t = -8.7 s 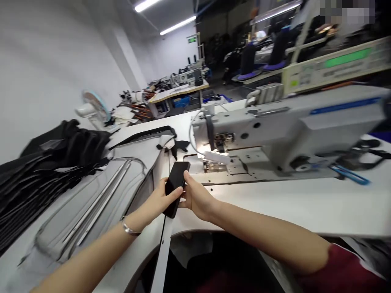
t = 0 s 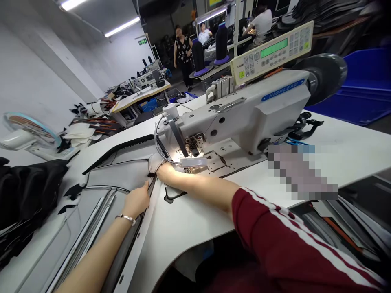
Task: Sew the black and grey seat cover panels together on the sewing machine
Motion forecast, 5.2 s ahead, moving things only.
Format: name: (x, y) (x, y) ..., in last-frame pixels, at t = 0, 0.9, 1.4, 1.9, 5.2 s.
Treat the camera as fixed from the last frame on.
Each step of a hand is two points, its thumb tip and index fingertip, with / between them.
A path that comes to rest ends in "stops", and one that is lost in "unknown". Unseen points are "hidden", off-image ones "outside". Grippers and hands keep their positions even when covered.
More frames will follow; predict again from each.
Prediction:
grey seat cover panel with black trim: (104, 203) (130, 199) (137, 197) (152, 187) (152, 184)
left hand: (142, 195)/(146, 182) (171, 180)/(173, 175) (181, 177)/(181, 174) (189, 177)/(186, 173) (185, 196)/(185, 189)
right hand: (159, 178)/(158, 175) (180, 224)/(177, 205) (190, 221)/(187, 201) (222, 210)/(216, 196) unknown

